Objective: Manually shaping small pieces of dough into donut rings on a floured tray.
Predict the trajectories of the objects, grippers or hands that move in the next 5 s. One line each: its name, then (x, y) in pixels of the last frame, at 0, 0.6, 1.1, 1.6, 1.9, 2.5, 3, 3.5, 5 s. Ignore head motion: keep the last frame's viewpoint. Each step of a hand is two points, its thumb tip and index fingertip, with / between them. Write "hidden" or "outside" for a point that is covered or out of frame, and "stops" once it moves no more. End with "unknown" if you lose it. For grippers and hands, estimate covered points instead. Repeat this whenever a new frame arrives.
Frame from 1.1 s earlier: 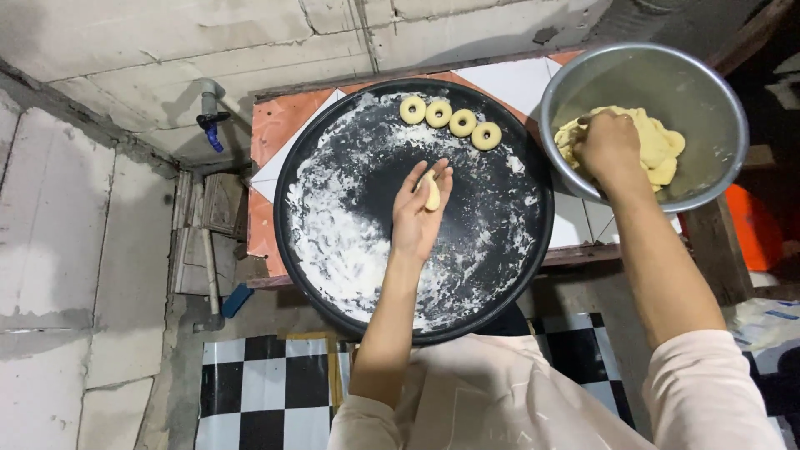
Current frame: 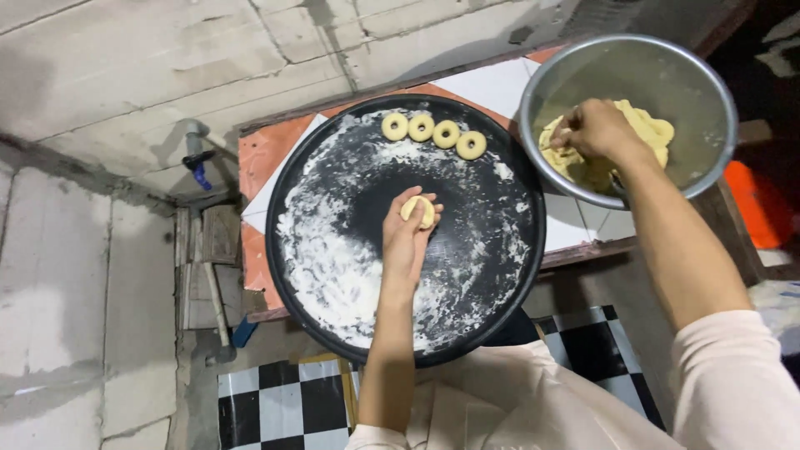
small piece of yellow dough: (419, 211) (409, 207) (400, 195) (390, 201) (401, 205) (400, 205) (401, 205) (424, 181) (397, 194)
left hand: (421, 202)/(420, 190) (409, 203)/(405, 187) (386, 186)/(401, 179) (403, 196)/(394, 186) (406, 202)/(404, 192) (397, 186)/(407, 201) (363, 184)/(386, 175) (389, 186)/(400, 184) (400, 199)/(404, 181)
right hand: (554, 139)/(557, 142) (587, 136)/(569, 133) (592, 149)/(592, 137) (410, 193)/(402, 194) (419, 198)/(414, 191) (416, 178)/(408, 194) (397, 218)/(389, 199) (413, 181)/(421, 203) (433, 160)/(405, 168)

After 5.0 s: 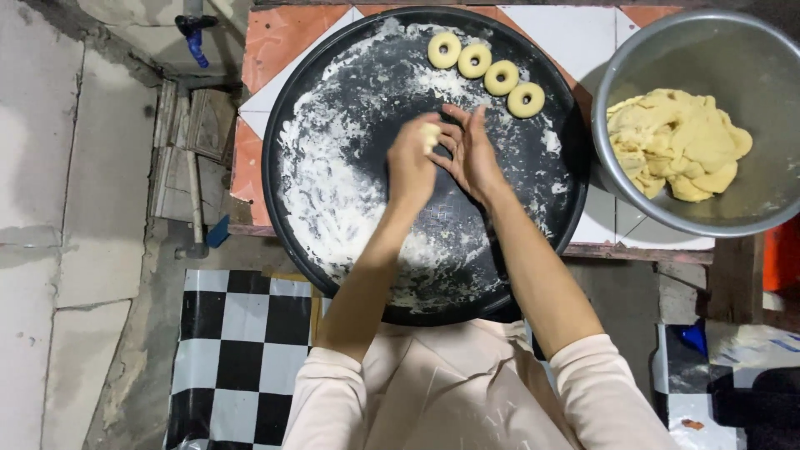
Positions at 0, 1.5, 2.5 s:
small piece of yellow dough: (429, 136) (455, 156) hidden
left hand: (430, 143)/(442, 124) (389, 124)/(404, 126) (416, 141)/(425, 140)
right hand: (483, 107)/(443, 107) (453, 132)/(452, 130) (426, 133)/(436, 176)

